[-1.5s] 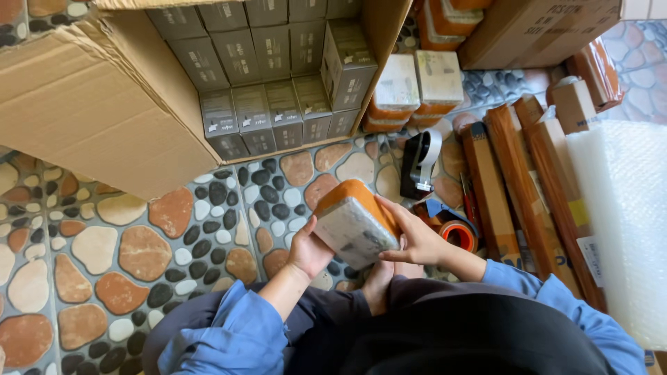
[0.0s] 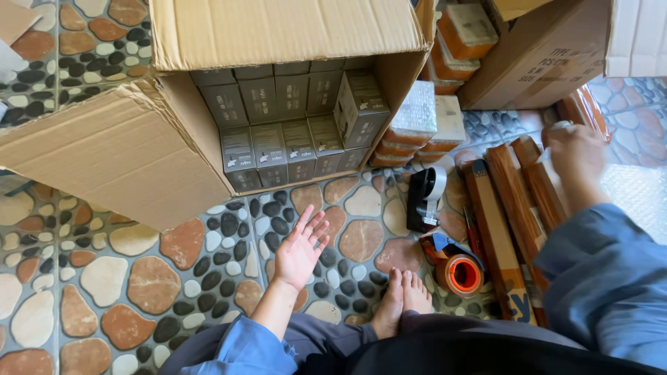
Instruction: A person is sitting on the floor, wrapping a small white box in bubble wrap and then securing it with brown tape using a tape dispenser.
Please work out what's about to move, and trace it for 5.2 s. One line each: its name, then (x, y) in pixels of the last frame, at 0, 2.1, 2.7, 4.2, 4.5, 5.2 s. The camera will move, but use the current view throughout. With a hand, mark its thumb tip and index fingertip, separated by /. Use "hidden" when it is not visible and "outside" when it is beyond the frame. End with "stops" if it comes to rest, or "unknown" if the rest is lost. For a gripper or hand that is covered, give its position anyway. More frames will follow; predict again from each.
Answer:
bubble wrap sheet: (634, 193) (576, 221) (354, 209) (339, 256) stops
left hand: (298, 228)/(311, 206) (290, 219)/(306, 201) (289, 238)/(274, 193) (316, 261)/(301, 251) (316, 261)/(301, 252) (318, 250)/(308, 248)
right hand: (554, 141)/(569, 132) (499, 182)/(510, 175) (342, 292)/(346, 286) (391, 330)/(390, 322) (387, 326)/(384, 320) (345, 149)/(344, 114)

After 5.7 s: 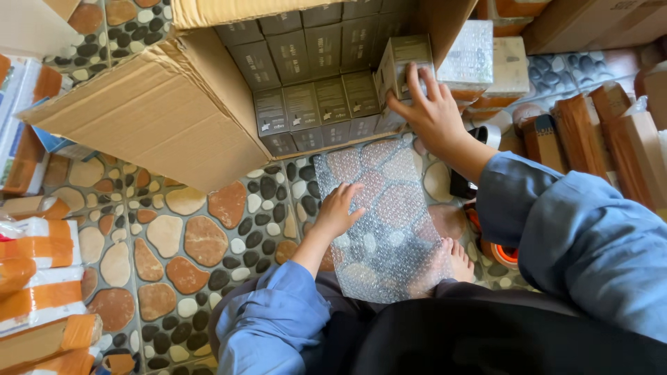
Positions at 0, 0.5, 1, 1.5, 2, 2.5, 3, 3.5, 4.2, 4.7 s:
small white and gray product box: (406, 71) (407, 71) (405, 66) (406, 66) (405, 67) (372, 162) (375, 178) stops
left hand: (363, 209)/(362, 188) (364, 206)/(362, 180) (363, 209)/(366, 184) (363, 209)/(366, 186) (364, 208)/(366, 185) (372, 203)/(331, 164) (369, 205)/(340, 175) stops
right hand: (422, 109)/(392, 92) (419, 101)/(392, 93) (414, 88)/(393, 87) (415, 90)/(394, 89) (421, 92)/(389, 90) (395, 175)/(391, 132) (389, 193)/(399, 181) (387, 197)/(390, 185) (391, 196)/(395, 184) (390, 197)/(395, 186)

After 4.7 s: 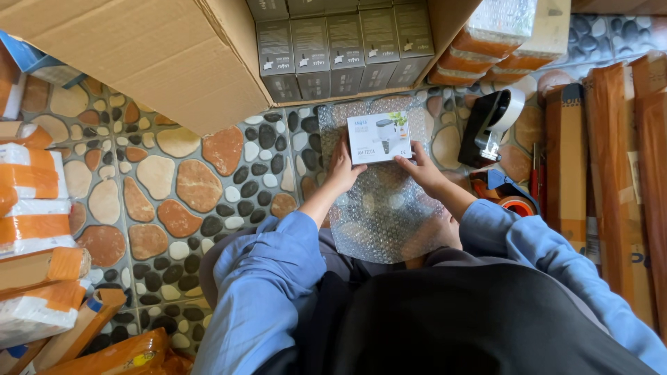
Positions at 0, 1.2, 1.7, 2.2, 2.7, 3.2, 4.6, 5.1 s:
bubble wrap sheet: (382, 182) (380, 180) (386, 182) (393, 171) (385, 179) (392, 170) (391, 169) (405, 164)
small white and gray product box: (379, 138) (379, 138) (382, 154) (386, 174) (386, 177) (384, 178) (389, 171) (388, 170)
left hand: (367, 168)/(344, 132) (381, 269)/(382, 229) (393, 249)/(385, 254) (363, 146)/(362, 154) (372, 150)/(371, 147) (370, 149)/(369, 150) (383, 155)/(377, 154) (386, 163)/(386, 154)
right hand: (394, 157)/(400, 146) (404, 275)/(387, 233) (414, 250)/(410, 242) (391, 143)/(393, 141) (380, 151)/(383, 145) (374, 161)/(378, 154) (381, 189)/(370, 170) (390, 179)/(380, 173)

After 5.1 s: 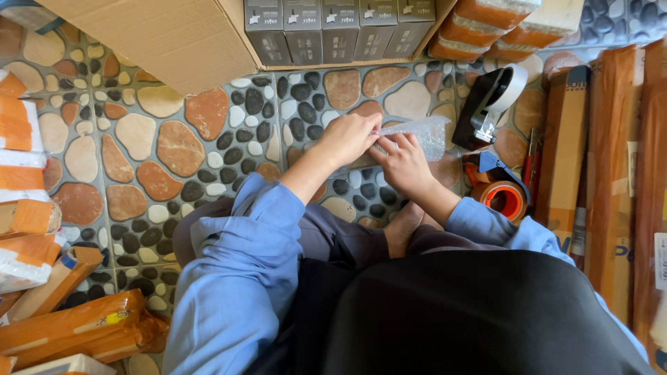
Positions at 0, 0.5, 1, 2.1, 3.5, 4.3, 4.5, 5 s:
bubble wrap sheet: (396, 141) (364, 153) (376, 149) (378, 149) (379, 150) (394, 126) (400, 131) (396, 146)
small white and gray product box: (379, 146) (371, 153) (378, 150) (378, 150) (380, 152) (394, 132) (400, 137) (394, 151)
left hand: (377, 137)/(377, 128) (367, 156)/(384, 143) (370, 160)/(383, 155) (369, 156)/(382, 155) (349, 137)/(335, 128) (378, 166)/(356, 125) (388, 165)/(375, 130) (398, 173)/(395, 145)
right hand: (379, 155)/(370, 147) (389, 149)/(387, 132) (460, 166)/(470, 144) (478, 145)/(476, 150) (354, 174)/(369, 155) (409, 155)/(424, 114) (408, 156)/(427, 120) (403, 169)/(408, 141)

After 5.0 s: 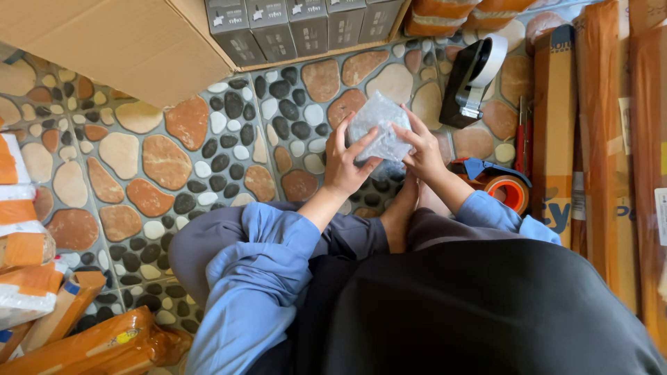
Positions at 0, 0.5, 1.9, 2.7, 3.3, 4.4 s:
left hand: (384, 157)/(377, 129) (379, 137)/(375, 128) (383, 143)/(392, 129) (395, 153)/(393, 140) (392, 152)/(392, 146) (383, 149)/(385, 139)
right hand: (388, 152)/(390, 124) (394, 128)/(393, 121) (391, 146)/(397, 136) (477, 107)/(479, 112) (431, 123)/(430, 128) (384, 157)/(401, 161)

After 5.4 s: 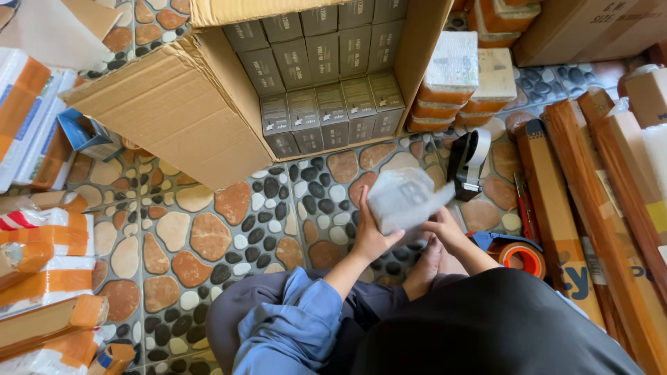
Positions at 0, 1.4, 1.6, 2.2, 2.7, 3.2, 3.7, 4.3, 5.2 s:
bubble wrap sheet: (404, 201) (404, 204) (393, 195) (387, 184) (382, 186) (381, 195) (381, 203) (388, 207) (390, 206)
small white and gray product box: (402, 203) (405, 207) (393, 200) (388, 189) (382, 192) (383, 201) (382, 208) (388, 208) (390, 207)
left hand: (401, 235)/(366, 185) (397, 234)/(379, 195) (394, 225)/(369, 187) (391, 215)/(355, 194) (388, 214)/(377, 191) (383, 202)/(378, 199) (381, 205)/(379, 189) (380, 204)/(382, 208) (391, 214)/(389, 206)
right hand: (423, 226)/(420, 195) (430, 204)/(426, 183) (414, 228)/(411, 199) (418, 211)/(428, 182) (399, 204)/(397, 176) (390, 200)/(397, 197) (388, 199)/(389, 190) (387, 211)/(389, 196) (479, 184)/(481, 181)

